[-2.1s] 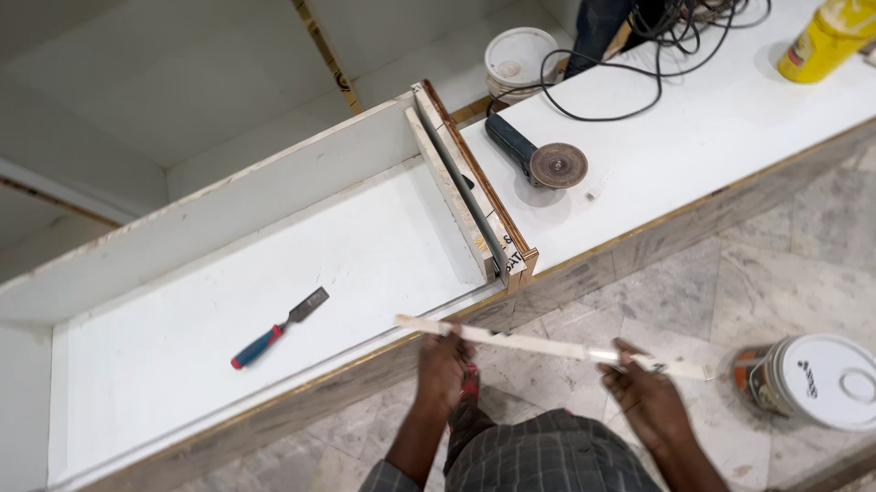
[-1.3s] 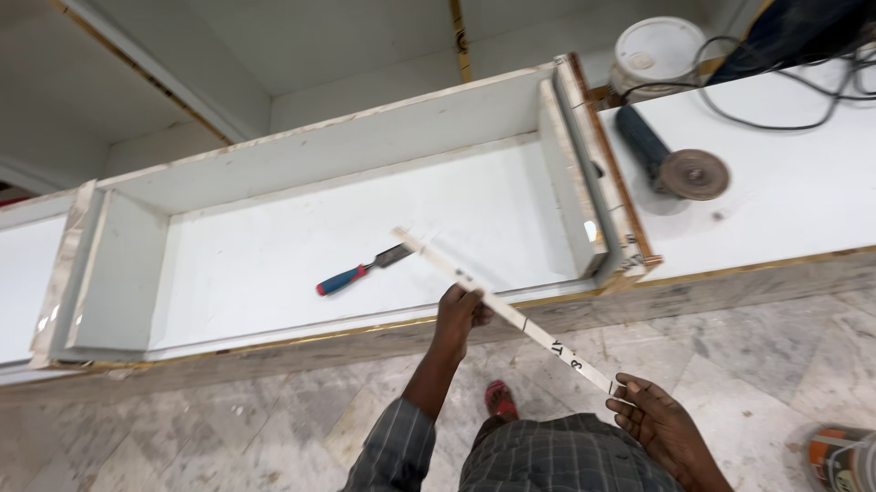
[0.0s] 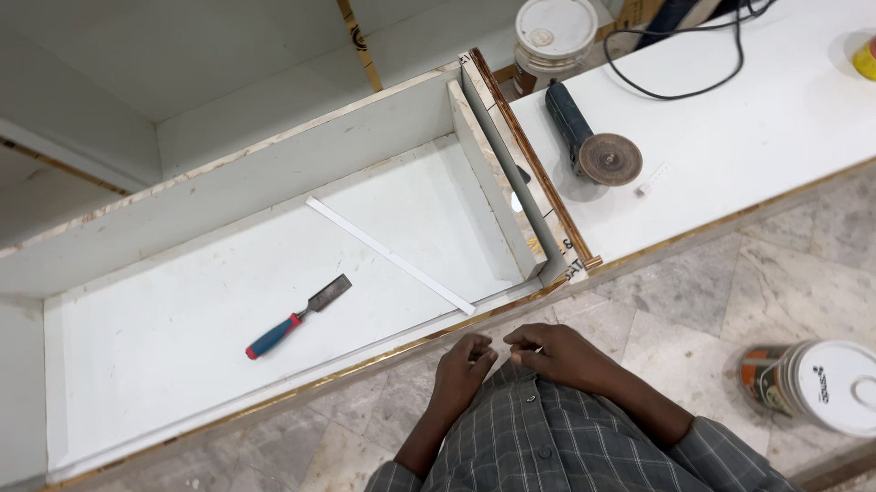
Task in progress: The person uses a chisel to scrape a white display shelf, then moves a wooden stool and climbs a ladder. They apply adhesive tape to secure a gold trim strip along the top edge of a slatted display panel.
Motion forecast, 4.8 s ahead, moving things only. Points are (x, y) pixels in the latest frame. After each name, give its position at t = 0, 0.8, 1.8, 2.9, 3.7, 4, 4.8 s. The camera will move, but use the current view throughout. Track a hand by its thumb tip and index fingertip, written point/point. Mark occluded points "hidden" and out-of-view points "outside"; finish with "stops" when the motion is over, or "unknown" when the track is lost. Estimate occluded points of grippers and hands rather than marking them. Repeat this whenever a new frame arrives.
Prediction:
marble-pattern edge strip with black half-round mark: (527, 178) (374, 132) (220, 276) (191, 293) (163, 275) (172, 259) (207, 253)
chisel with blue and red handle: (298, 317) (298, 317) (298, 317) (298, 317) (279, 209) (283, 215) (265, 237)
left hand: (495, 352)/(488, 339) (423, 213)/(418, 215) (272, 299)/(281, 302) (130, 305)/(132, 297) (262, 263)/(258, 247) (266, 257)/(264, 241) (285, 266)/(290, 268)
right hand: (514, 358)/(510, 344) (480, 244)/(477, 252) (283, 286)/(286, 289) (306, 281)/(312, 281) (337, 243)/(342, 237) (336, 254)/(346, 245) (330, 262)/(338, 253)

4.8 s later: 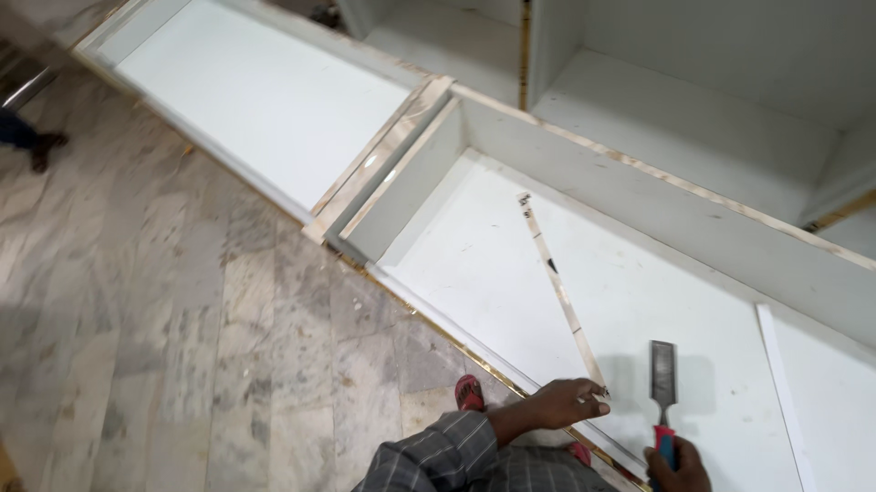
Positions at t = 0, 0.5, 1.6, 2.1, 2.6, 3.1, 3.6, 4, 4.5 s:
marble-pattern edge strip with black half-round mark: (564, 301) (646, 276) stops
chisel with blue and red handle: (664, 425) (585, 357) (490, 253) (490, 245) (490, 239) (490, 248) (491, 254) (495, 238) (491, 249)
left hand: (608, 408)/(601, 389) (576, 326)/(571, 316) (475, 235)/(483, 206) (464, 233)/(477, 199) (464, 235)/(477, 203) stops
right hand: (644, 438)/(662, 431) (593, 375)/(586, 372) (491, 260)/(504, 246) (486, 259)/(499, 232) (482, 256)/(499, 229) (485, 259)/(500, 232) (488, 257)/(503, 230) stops

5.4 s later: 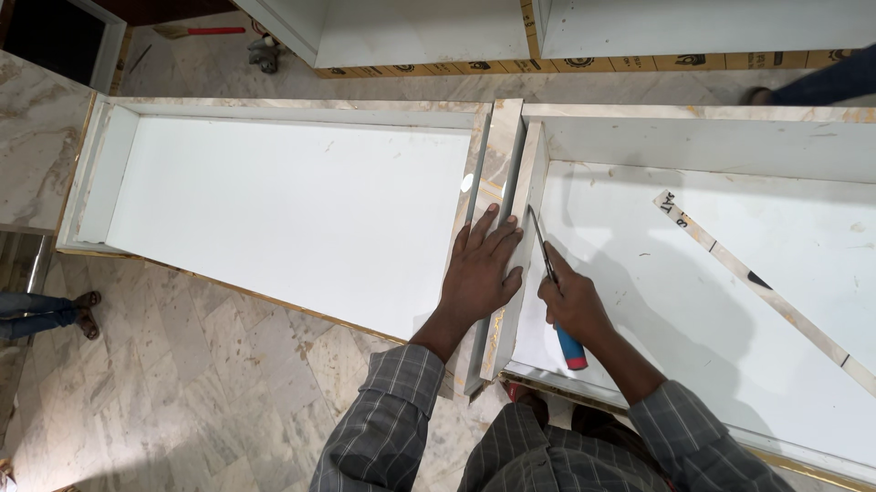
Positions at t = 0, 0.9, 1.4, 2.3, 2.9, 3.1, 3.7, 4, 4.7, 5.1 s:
chisel with blue and red handle: (556, 288) (559, 285) (562, 251) (561, 282) (572, 259) (573, 303) (541, 325) (537, 317) (556, 336) (548, 359)
left hand: (517, 271)/(518, 230) (515, 271)/(518, 231) (514, 272)/(520, 234) (515, 266)/(520, 227) (515, 259)/(520, 219) (513, 251)/(517, 213) (506, 250)/(511, 212) (505, 252)/(510, 214) (496, 236)/(502, 198) (503, 225)/(510, 214)
right hand: (547, 280)/(549, 240) (553, 273)/(550, 233) (557, 255)/(557, 217) (557, 275)/(553, 236) (565, 253)/(561, 224) (563, 293)/(559, 266) (529, 313)/(528, 288) (526, 308)/(524, 286) (547, 332)/(544, 304) (538, 352)/(532, 328)

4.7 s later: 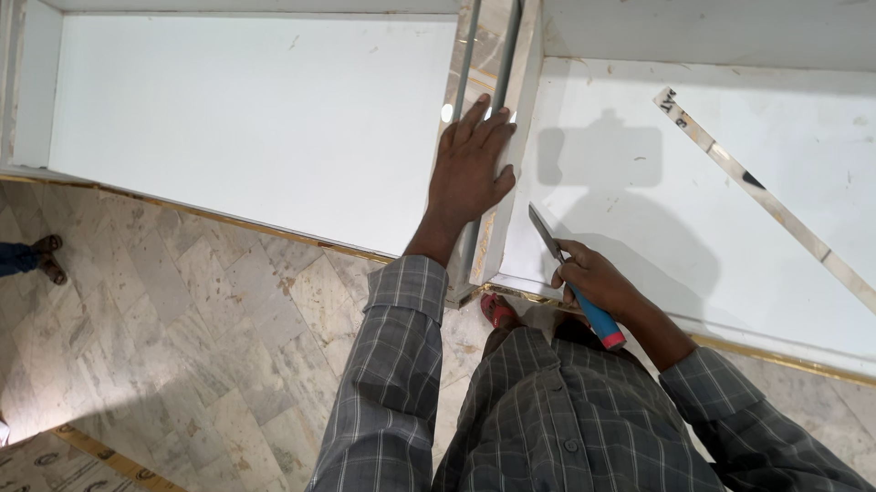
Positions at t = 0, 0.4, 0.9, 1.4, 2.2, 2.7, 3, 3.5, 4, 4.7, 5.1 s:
chisel with blue and red handle: (574, 277) (565, 301) (565, 298) (571, 300) (632, 273) (638, 262) (639, 262) (637, 272) (639, 278) (636, 257) (645, 222)
left hand: (506, 173)/(511, 130) (513, 161)/(520, 148) (528, 150)/(531, 137) (534, 149)/(539, 137) (528, 160)/(532, 150) (530, 160)/(533, 152) (528, 162)/(530, 158) (529, 159)/(532, 157) (531, 162)/(533, 159) (523, 171)/(526, 165) (515, 180)/(518, 173)
right hand: (564, 273)/(558, 246) (556, 294)/(547, 272) (556, 288)/(547, 266) (559, 287)/(555, 267) (630, 275)/(636, 234) (626, 265)/(636, 225) (628, 270)/(636, 229) (631, 269)/(635, 227) (634, 269)/(639, 227) (633, 250)/(634, 213) (637, 223)/(640, 187)

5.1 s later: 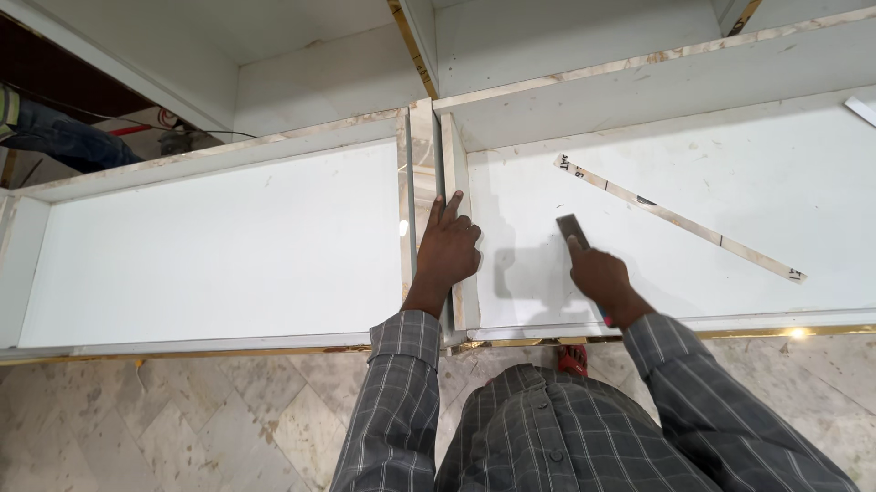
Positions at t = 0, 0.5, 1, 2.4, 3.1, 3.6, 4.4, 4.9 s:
chisel with blue and red handle: (589, 271) (586, 271) (591, 269) hidden (642, 269) (642, 269) hidden hidden
left hand: (470, 248)/(471, 242) (469, 248)/(472, 244) (468, 250)/(472, 251) (499, 264)/(508, 253) (527, 288)/(535, 283) unknown
right hand: (582, 272)/(576, 241) (577, 261)/(573, 231) (584, 274)/(580, 240) (517, 289)/(514, 258) (653, 343)/(666, 317) outside outside outside

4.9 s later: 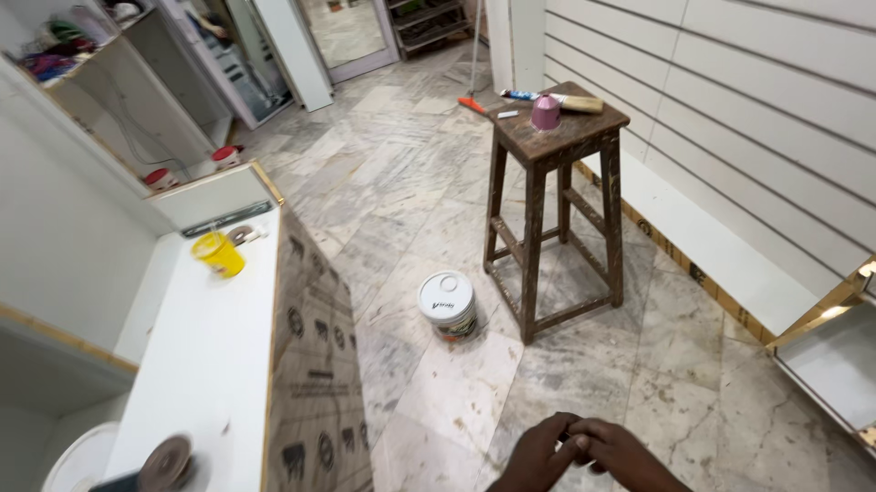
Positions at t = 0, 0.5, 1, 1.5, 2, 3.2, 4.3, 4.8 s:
wide paintbrush with blue handle: (557, 100) (557, 100) (557, 100) (532, 142) (538, 143) (563, 134) (659, 185) (592, 191)
pink plastic cone: (545, 112) (545, 112) (545, 112) (545, 112) (516, 145) (437, 127) (490, 168) (473, 163)
small flat white piece: (508, 113) (508, 113) (508, 113) (482, 141) hidden hidden hidden hidden
tall wooden stool: (554, 198) (554, 198) (554, 198) (554, 198) (554, 198) (554, 198) (588, 226) (545, 230)
left hand: (582, 440)/(577, 427) (521, 322)/(520, 318) (493, 178)/(494, 165) (490, 161)/(491, 160) (528, 182)/(518, 149) (447, 152)/(435, 142) (484, 180)/(498, 200) (468, 176)/(477, 195)
right hand: (586, 438)/(579, 429) (606, 317)/(611, 323) (555, 182)/(554, 174) (525, 152)/(526, 144) (530, 157)/(531, 149) (567, 138)/(571, 137) (674, 169)/(679, 185) (605, 177)/(617, 200)

